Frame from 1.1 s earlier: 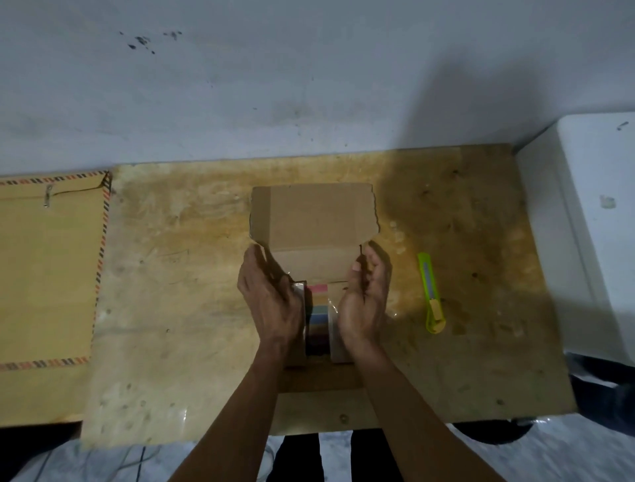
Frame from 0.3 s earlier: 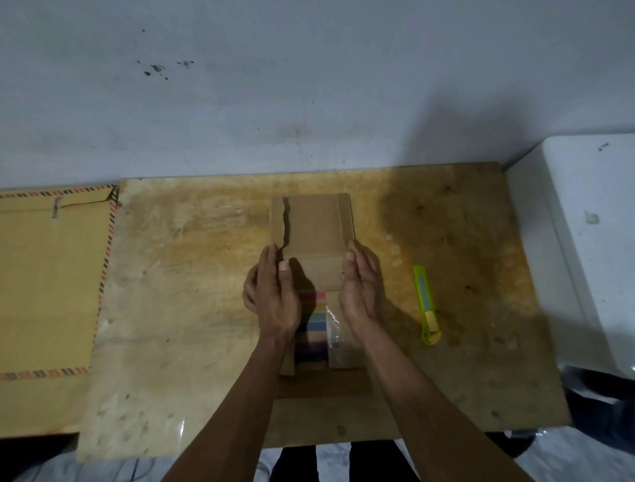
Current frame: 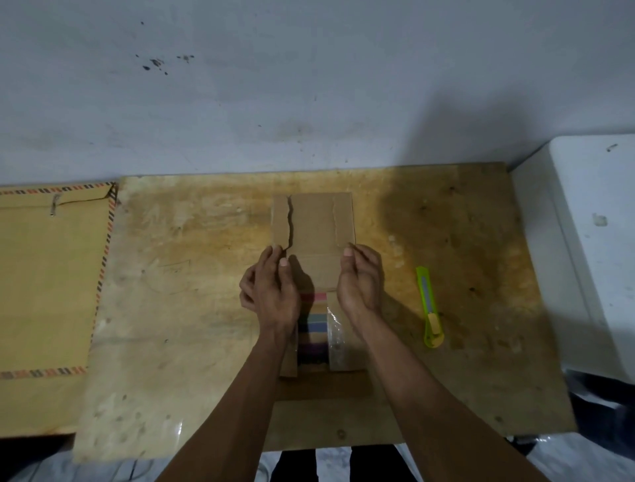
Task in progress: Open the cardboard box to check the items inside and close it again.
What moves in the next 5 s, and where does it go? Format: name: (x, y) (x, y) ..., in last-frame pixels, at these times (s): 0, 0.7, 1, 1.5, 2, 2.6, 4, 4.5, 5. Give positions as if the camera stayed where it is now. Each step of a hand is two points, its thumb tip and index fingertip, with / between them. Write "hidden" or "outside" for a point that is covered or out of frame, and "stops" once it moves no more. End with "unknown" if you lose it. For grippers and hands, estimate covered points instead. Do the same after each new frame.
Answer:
brown cardboard box: (316, 301) (316, 304) (317, 305) (317, 308) (320, 316) (319, 324) (324, 374) (326, 388) (325, 387)
left hand: (284, 260)/(279, 245) (288, 283)/(278, 249) (280, 274)/(275, 248) (263, 274)/(267, 261) (273, 281)/(268, 265) (270, 292)/(274, 288) (275, 341)/(272, 340) (287, 365)/(272, 331) (280, 373)/(275, 334)
right hand: (351, 249)/(347, 246) (344, 250)/(351, 240) (351, 254)/(357, 244) (352, 266)/(357, 251) (356, 274)/(363, 264) (358, 280)/(361, 281) (363, 338)/(364, 329) (366, 360)/(361, 329) (361, 359)/(363, 331)

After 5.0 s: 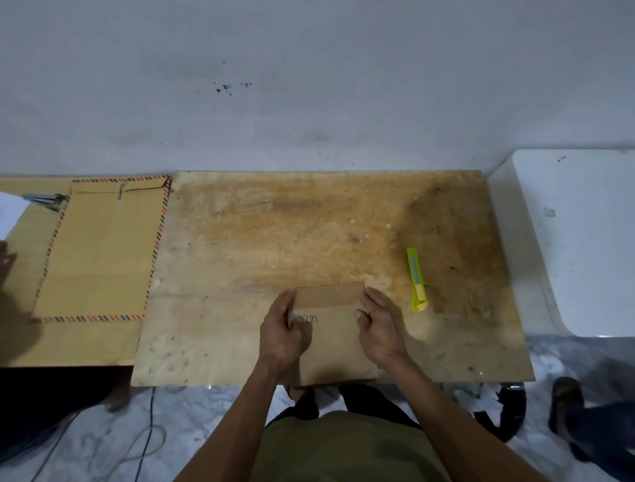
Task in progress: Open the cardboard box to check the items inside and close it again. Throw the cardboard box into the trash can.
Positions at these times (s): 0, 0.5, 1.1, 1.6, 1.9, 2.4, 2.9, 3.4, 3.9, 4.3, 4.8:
brown cardboard box: (331, 334) (329, 333) (328, 313) (326, 307) (325, 305) (326, 306) (327, 306) (315, 298) (347, 320) (445, 376) outside
left hand: (297, 320)/(293, 292) (313, 326)/(294, 297) (315, 304)/(303, 275) (316, 301)/(306, 272) (316, 301)/(305, 272) (314, 298)/(296, 272) (313, 298)/(293, 273) (296, 284)/(274, 254) (330, 297)/(318, 264) (431, 344)/(430, 314) outside/(597, 437)
right hand: (360, 314)/(363, 295) (351, 325)/(363, 299) (345, 306)/(357, 281) (336, 302)/(352, 276) (335, 303)/(351, 275) (335, 302)/(351, 276) (336, 298)/(361, 279) (345, 271)/(363, 248) (384, 301)/(400, 280) (495, 369)/(514, 351) outside

